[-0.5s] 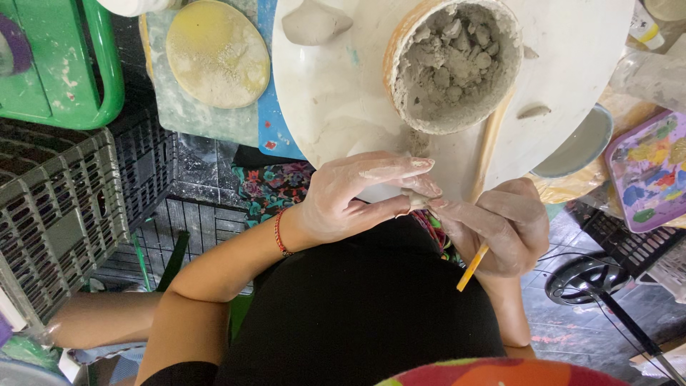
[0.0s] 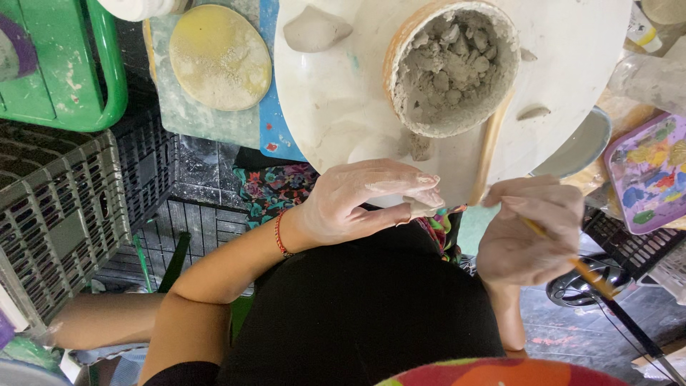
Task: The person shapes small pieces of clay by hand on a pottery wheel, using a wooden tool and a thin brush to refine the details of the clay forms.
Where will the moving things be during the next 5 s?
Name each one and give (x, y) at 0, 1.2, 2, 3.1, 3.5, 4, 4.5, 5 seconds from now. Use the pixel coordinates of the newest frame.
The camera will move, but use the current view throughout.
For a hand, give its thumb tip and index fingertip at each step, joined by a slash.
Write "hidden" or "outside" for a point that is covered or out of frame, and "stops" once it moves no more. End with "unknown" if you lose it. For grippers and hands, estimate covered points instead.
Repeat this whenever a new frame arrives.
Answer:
thin yellow brush: (566, 255) (506, 230) (510, 223) (516, 228) (522, 231) (516, 239) (507, 246) (501, 241)
left hand: (416, 218)/(424, 179) (413, 224)/(417, 192) (416, 219)/(417, 192) (413, 221)/(421, 193) (414, 221)/(422, 191) (421, 219)/(431, 177) (422, 217)/(424, 164) (420, 215)/(421, 159)
right hand: (558, 249)/(514, 197) (528, 243)/(502, 215) (529, 230)/(512, 214) (528, 233)/(511, 218) (551, 235)/(519, 223) (532, 254)/(512, 224) (515, 264)/(499, 230) (509, 259)/(500, 226)

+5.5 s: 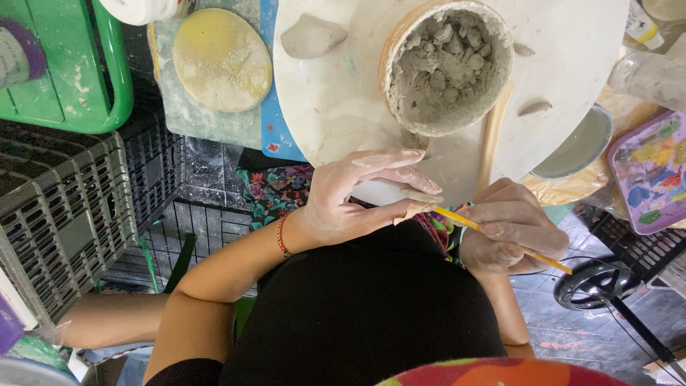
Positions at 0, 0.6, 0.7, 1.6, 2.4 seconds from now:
thin yellow brush: (501, 238) (499, 231) (503, 231) (504, 229) (484, 229)
right hand: (511, 255)/(502, 223) (501, 243)/(492, 219) (512, 244)/(511, 218) (508, 237)/(510, 214) (481, 238)/(484, 218)

